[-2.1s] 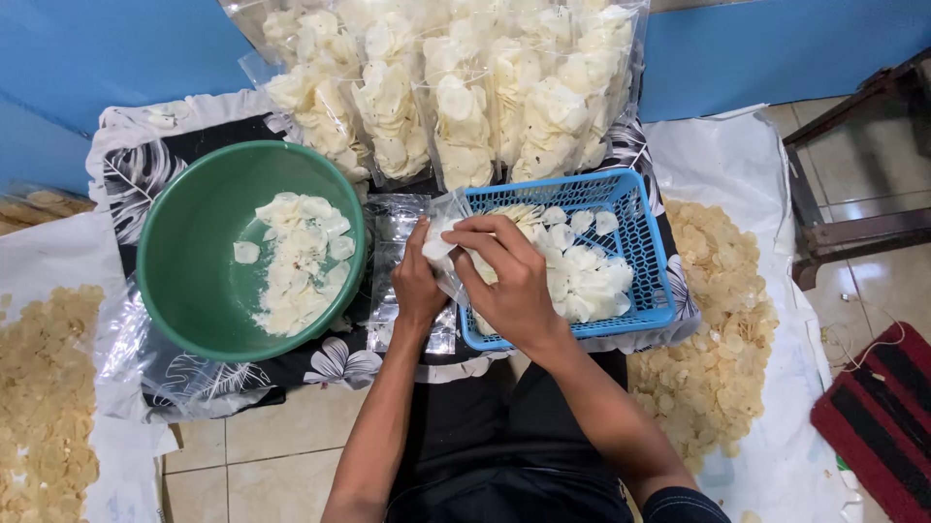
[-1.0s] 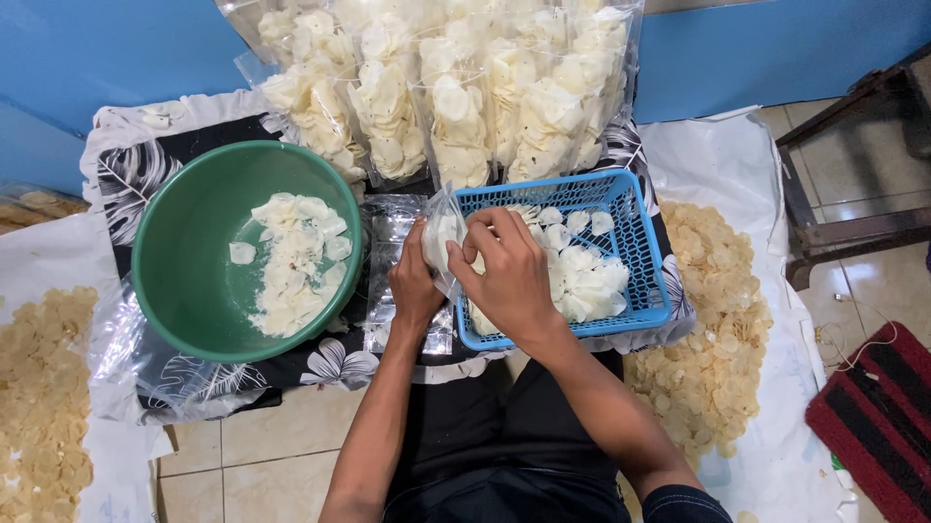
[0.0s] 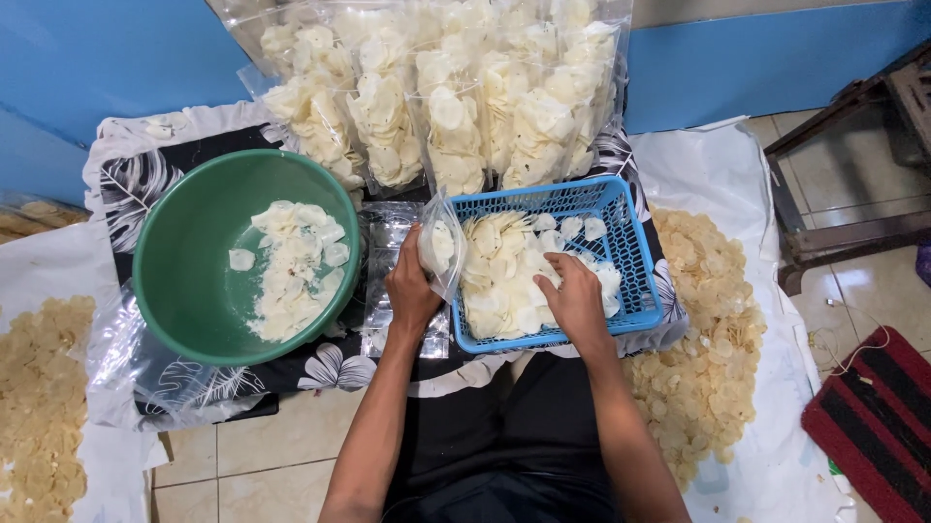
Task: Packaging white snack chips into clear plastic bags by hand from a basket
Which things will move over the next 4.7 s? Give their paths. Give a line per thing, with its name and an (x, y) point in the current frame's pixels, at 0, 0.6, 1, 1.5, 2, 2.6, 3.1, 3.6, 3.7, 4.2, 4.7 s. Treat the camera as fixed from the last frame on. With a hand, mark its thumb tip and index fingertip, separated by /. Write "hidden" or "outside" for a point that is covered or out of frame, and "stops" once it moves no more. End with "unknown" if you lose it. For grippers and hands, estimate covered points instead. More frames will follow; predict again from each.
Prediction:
small bunch of white chips: hidden hidden (558, 284) (561, 287) (542, 270) (466, 243) hidden hidden hidden hidden hidden
right hand: (540, 278)/(546, 258) (534, 284)/(537, 273) (529, 290)/(544, 273) (547, 286)/(539, 271) (502, 253)/(524, 240) (463, 242)/(470, 201) (471, 252)/(470, 220) (533, 270)/(544, 249) (535, 300)/(556, 270) (546, 299)/(538, 291) (572, 309)/(567, 301)

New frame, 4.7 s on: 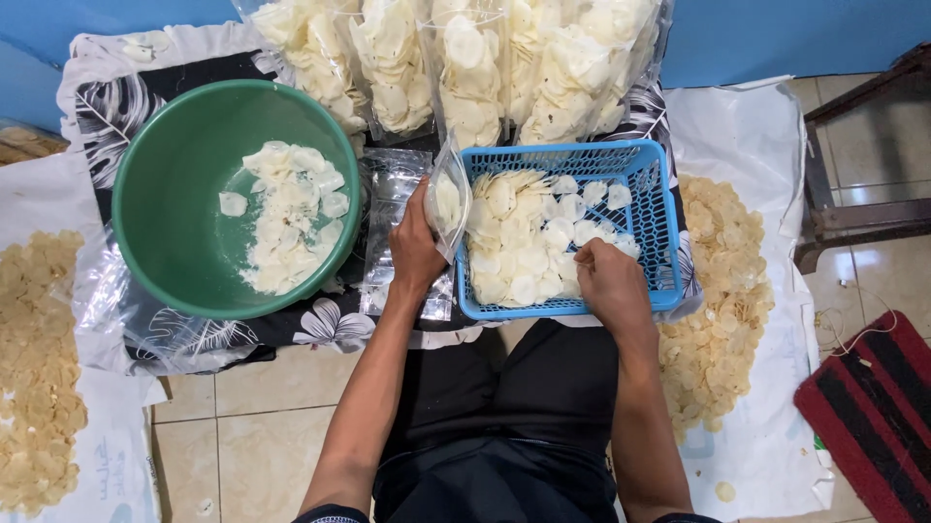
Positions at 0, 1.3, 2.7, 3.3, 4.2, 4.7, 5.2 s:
clear plastic bag of chips: (448, 200) (450, 197) (425, 175) (450, 197) (448, 200) (450, 195) (453, 193)
single white chip: hidden hidden (550, 244) (560, 241) (456, 219) (424, 358) (424, 364)
right hand: (583, 272)/(578, 264) (468, 169)/(463, 141) (545, 248)/(551, 241) (553, 243)/(553, 234) (467, 212)/(474, 178) (505, 218)/(502, 198) (435, 365)/(430, 362)

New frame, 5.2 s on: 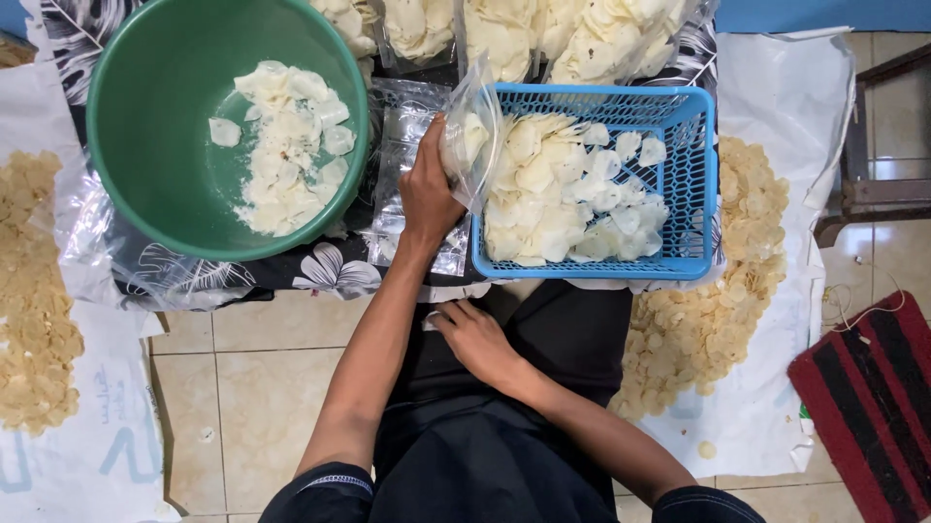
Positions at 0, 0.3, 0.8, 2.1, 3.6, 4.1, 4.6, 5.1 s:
clear plastic bag of chips: (471, 137) (470, 137) (467, 138) (455, 126) (467, 132) (469, 129) (465, 128) (461, 126)
single white chip: (431, 321) (474, 273) hidden hidden hidden hidden hidden hidden
right hand: (440, 322)/(435, 319) (470, 287)/(479, 255) (498, 131)/(515, 74) (583, 161)/(580, 120) (576, 116)/(577, 99) (580, 113)/(576, 95) (588, 108)/(579, 87) (580, 121)/(580, 103)

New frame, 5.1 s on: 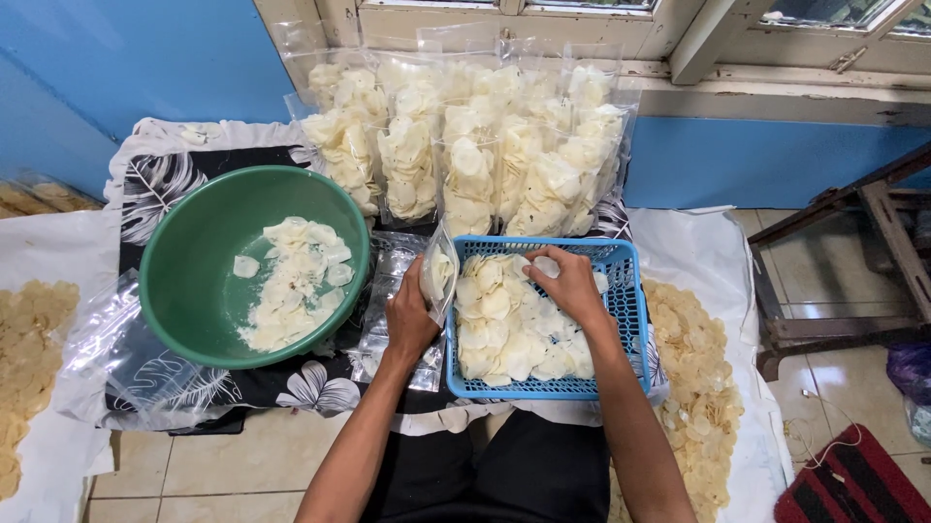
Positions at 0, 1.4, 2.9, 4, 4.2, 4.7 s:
clear plastic bag of chips: (439, 272) (453, 278) (455, 280) (460, 283) stops
small bunch of white chips: (544, 267) (475, 260) (495, 273) (493, 289) (491, 280) hidden
right hand: (529, 270)/(528, 257) (469, 272)/(473, 262) (494, 282)/(497, 283) (494, 307)/(488, 288) (491, 289)/(491, 264) (489, 286)/(494, 255)

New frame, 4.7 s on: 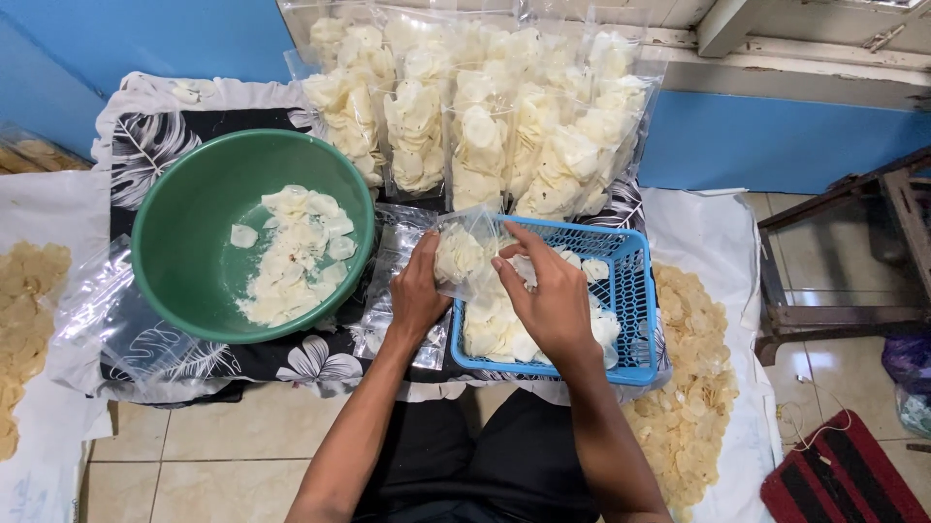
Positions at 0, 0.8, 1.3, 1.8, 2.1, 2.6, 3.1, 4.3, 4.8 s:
clear plastic bag of chips: (467, 253) (433, 250) (453, 251) (456, 250) (463, 260) (464, 260) (434, 240) (463, 264) (464, 264)
left hand: (455, 271)/(441, 235) (451, 272)/(422, 236) (460, 275)/(435, 239) (461, 274)/(437, 238) (463, 272)/(439, 236) (464, 274)/(438, 237) (461, 266)/(429, 247) (459, 268)/(440, 238) (459, 269)/(441, 238)
right hand: (499, 261)/(505, 228) (538, 252)/(537, 240) (503, 325)/(522, 276) (563, 278)/(563, 273) (551, 277)/(566, 257) (503, 259)/(507, 240) (527, 323)/(549, 296) (537, 297)/(543, 283) (496, 260)/(486, 251)

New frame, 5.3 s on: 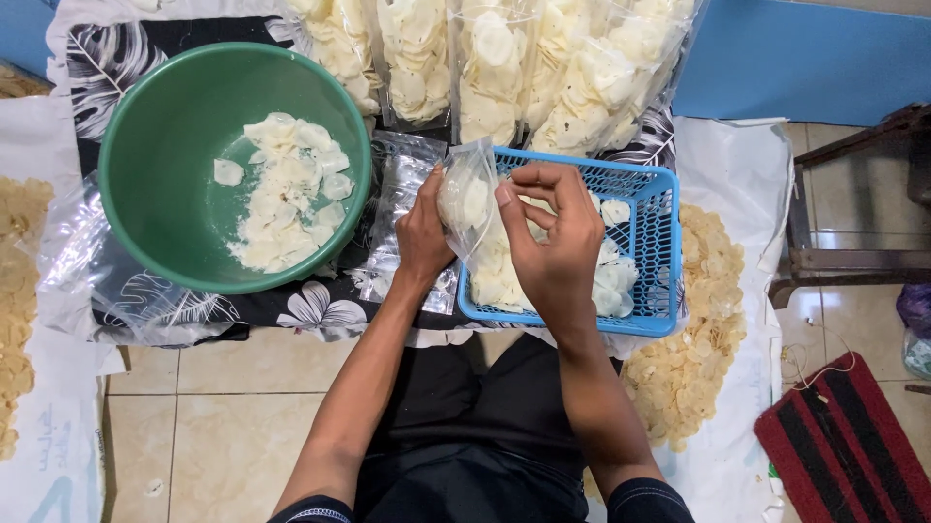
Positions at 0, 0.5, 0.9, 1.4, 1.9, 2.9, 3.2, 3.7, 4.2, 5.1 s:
small bunch of white chips: hidden hidden hidden hidden hidden (568, 262) (577, 255) (543, 240) (486, 210) hidden
right hand: (506, 187)/(517, 177) (531, 265)/(558, 233) (548, 251)/(548, 246) (536, 207)/(543, 200) (531, 202)/(530, 194) (576, 268)/(561, 246) (577, 255)/(571, 235) (528, 232)/(523, 205) (500, 198)/(496, 169) (496, 225)/(493, 217)

